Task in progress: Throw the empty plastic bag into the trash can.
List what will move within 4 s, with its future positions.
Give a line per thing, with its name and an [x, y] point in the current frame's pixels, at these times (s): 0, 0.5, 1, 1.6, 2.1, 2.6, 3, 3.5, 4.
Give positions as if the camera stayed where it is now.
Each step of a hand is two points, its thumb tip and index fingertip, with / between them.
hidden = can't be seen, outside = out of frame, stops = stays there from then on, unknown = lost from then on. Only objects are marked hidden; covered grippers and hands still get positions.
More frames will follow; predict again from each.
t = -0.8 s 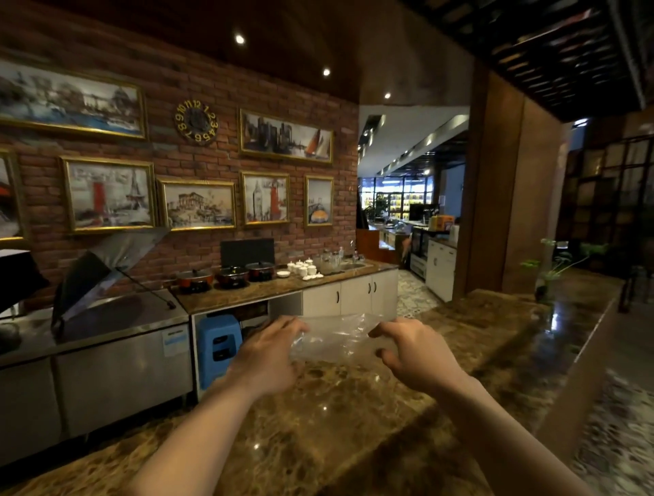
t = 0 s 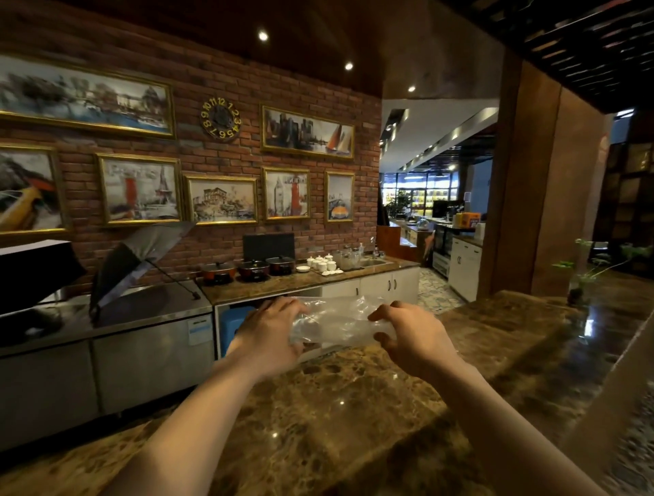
clear empty plastic bag: [340, 320] [180, 361] hidden hidden hidden hidden hidden hidden hidden
left hand: [306, 339]/[313, 303] [132, 402]/[140, 354] unknown
right hand: [373, 331]/[367, 310] [225, 364]/[218, 345] outside unknown

